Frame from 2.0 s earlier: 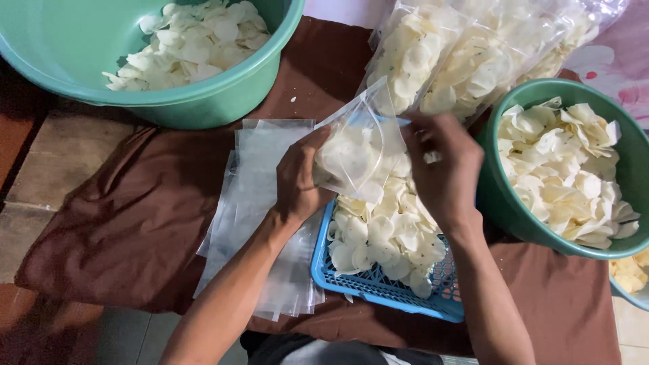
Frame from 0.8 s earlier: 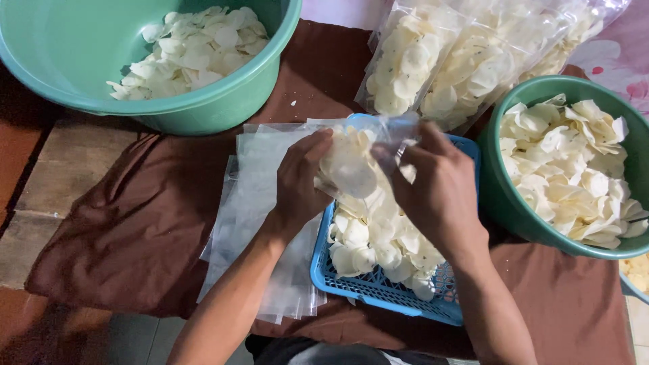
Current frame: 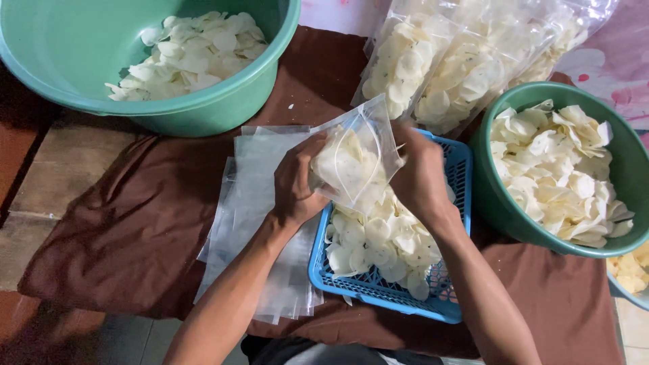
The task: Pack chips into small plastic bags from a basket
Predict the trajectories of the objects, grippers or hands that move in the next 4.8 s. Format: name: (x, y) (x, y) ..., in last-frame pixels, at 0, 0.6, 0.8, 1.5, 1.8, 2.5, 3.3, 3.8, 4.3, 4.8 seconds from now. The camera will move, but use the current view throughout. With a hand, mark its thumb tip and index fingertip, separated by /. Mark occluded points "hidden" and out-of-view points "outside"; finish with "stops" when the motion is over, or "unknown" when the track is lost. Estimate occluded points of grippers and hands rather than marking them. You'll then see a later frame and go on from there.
pale round chip: hidden hidden hidden hidden hidden hidden hidden (386, 125) (379, 143) (363, 152)
left hand: (345, 167)/(326, 144) (340, 168)/(328, 145) (334, 168)/(329, 145) (337, 165)/(324, 143) (340, 166)/(323, 143) (337, 164)/(326, 142) (338, 163)/(324, 140) (336, 162)/(323, 140) (332, 174)/(321, 141) (331, 179)/(327, 147)
right hand: (378, 151)/(381, 137) (396, 171)/(370, 150) (377, 171)/(377, 181) (361, 187)/(364, 181) (386, 168)/(376, 152) (364, 159)/(358, 164) (362, 180)/(366, 179) (403, 129)/(397, 113) (395, 160)/(386, 156) (371, 158)/(362, 150)

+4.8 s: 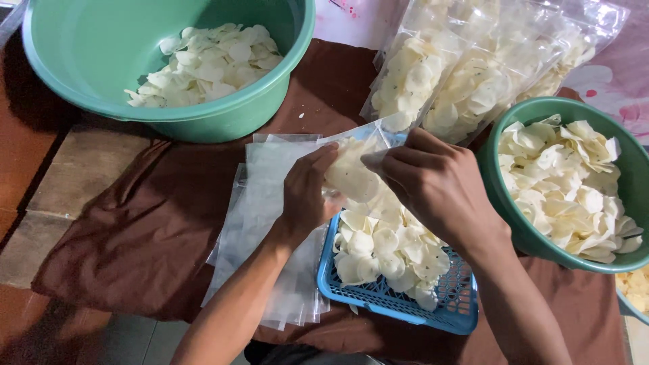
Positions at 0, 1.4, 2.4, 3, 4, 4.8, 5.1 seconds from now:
left hand: (338, 186)/(336, 155) (350, 179)/(330, 150) (344, 184)/(334, 154) (344, 175)/(333, 150) (344, 183)/(333, 153) stops
right hand: (379, 167)/(370, 158) (433, 163)/(436, 144) (384, 173)/(363, 161) (377, 193)/(380, 186) (407, 169)/(403, 161) (419, 196)/(391, 164) (412, 192)/(391, 149)

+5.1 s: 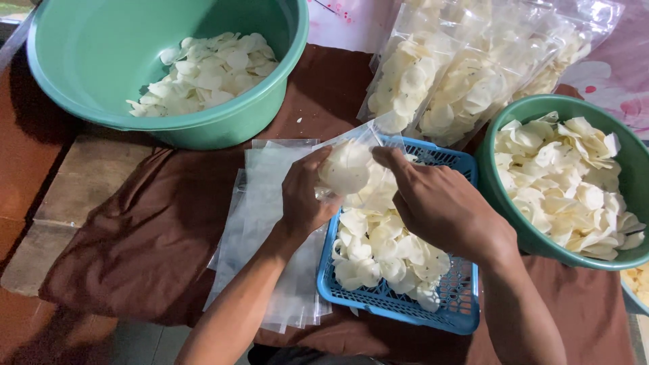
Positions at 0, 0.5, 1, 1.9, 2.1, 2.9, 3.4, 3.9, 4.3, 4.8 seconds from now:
pale round chip: hidden hidden hidden hidden hidden hidden (400, 150) (395, 139) (378, 159) hidden
right hand: (407, 192)/(385, 150) (400, 162)/(406, 141) (399, 180)/(403, 188) (409, 186)/(383, 152) (415, 174)/(387, 164) (377, 189)/(388, 190) (419, 142)/(407, 134) (402, 169)/(401, 133) (396, 169)/(385, 158) (395, 158)/(386, 149)

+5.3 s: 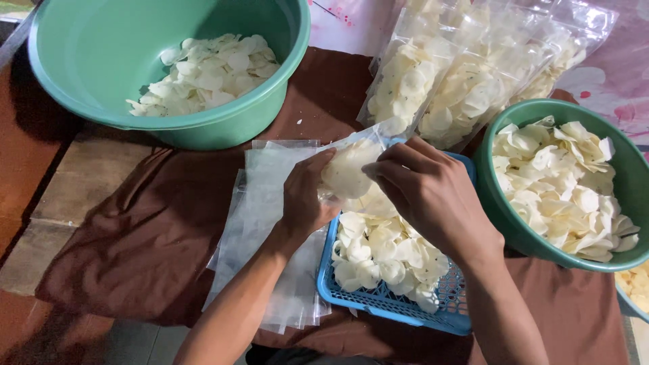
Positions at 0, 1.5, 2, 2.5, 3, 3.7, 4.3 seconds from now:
pale round chip: hidden hidden (393, 124) (389, 157) hidden hidden hidden
left hand: (346, 186)/(332, 157) (346, 180)/(328, 151) (343, 176)/(327, 149) (337, 176)/(328, 152) (343, 177)/(330, 153) (336, 179)/(328, 150) (343, 178)/(328, 152)
right hand: (380, 180)/(375, 169) (375, 173)/(385, 179) (413, 132)/(412, 108) (407, 151)/(403, 149) (384, 165)/(383, 170) (384, 185)/(388, 185) (385, 173)/(391, 175)

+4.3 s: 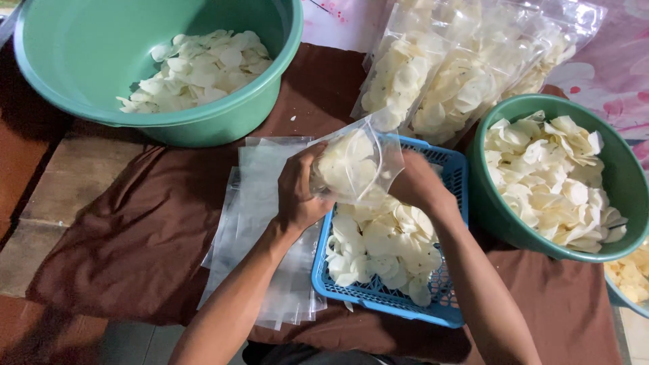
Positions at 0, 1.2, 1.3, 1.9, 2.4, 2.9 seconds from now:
clear plastic bag partly filled with chips: (355, 163) (349, 163) (350, 163) (352, 167) (348, 165) (341, 167)
right hand: (380, 172)/(387, 174) (393, 150)/(398, 147) (385, 156)/(390, 151) (377, 174)/(381, 171) (376, 181)/(374, 169) (372, 185)/(378, 180)

